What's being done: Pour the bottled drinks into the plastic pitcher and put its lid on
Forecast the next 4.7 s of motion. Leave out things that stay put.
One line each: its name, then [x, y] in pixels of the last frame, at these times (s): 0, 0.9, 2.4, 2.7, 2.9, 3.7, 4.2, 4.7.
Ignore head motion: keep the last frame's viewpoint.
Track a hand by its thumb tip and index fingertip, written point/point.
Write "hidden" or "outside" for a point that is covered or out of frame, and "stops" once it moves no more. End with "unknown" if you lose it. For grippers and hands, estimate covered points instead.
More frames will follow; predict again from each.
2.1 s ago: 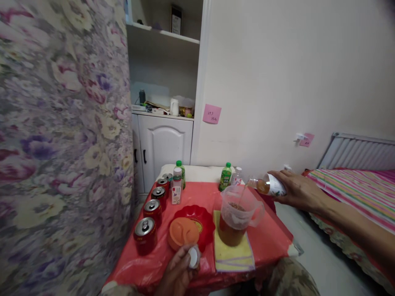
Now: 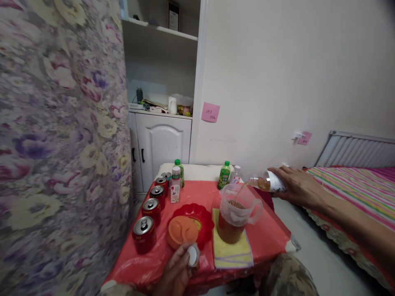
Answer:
clear tea bottle with white and green leaf label: [272, 182] [273, 181] [273, 178] [272, 178] [270, 176] [262, 175] [250, 175] [250, 176]
right hand: [272, 189]/[269, 172] [276, 189]/[270, 170] [277, 181]/[270, 168] [277, 178]/[269, 165] [274, 178]/[268, 165] [264, 173]/[252, 169] [249, 177]/[240, 175] [249, 179]/[240, 176]

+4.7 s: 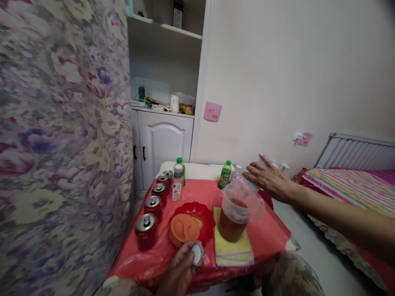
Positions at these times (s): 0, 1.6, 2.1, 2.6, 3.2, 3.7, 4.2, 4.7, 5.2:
clear tea bottle with white and green leaf label: [254, 175] [290, 211] [237, 258] [235, 262] [237, 266] [235, 265] stops
white bottle cap: [197, 254] [206, 252] [212, 236] [227, 239] [232, 245] [227, 242] stops
left hand: [195, 252]/[197, 243] [203, 248]/[204, 242] [218, 237]/[213, 233] [236, 241]/[232, 235] [238, 253]/[236, 235] [233, 247]/[228, 236] [235, 248]/[229, 234] [235, 248]/[231, 233] [234, 248]/[228, 235]
right hand: [253, 178]/[244, 175] [285, 221]/[270, 195] [245, 284]/[223, 246] [238, 288]/[223, 248] [247, 294]/[222, 256] [244, 290]/[221, 254] [243, 295]/[220, 253] outside/[220, 253] [239, 290]/[220, 253]

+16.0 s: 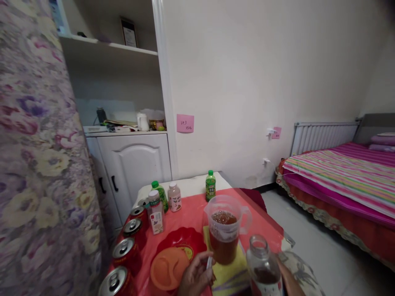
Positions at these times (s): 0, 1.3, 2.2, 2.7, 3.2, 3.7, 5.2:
clear tea bottle with white and pink label: [265, 271] [256, 203] [251, 201] [250, 201] [252, 198] [254, 195] [253, 194]
white bottle cap: [209, 264] [169, 249] [169, 251] [169, 252] [170, 252] stops
left hand: [210, 270]/[212, 256] [166, 252]/[166, 245] [169, 252]/[168, 247] [170, 251]/[170, 246] [170, 252]/[170, 246] [170, 254]/[170, 249] [173, 254]/[172, 248]
right hand: [262, 292]/[254, 246] [260, 212]/[251, 195] [256, 206]/[248, 192] [256, 206]/[248, 192] [258, 204]/[248, 189] [259, 201]/[250, 186] [260, 200]/[250, 185]

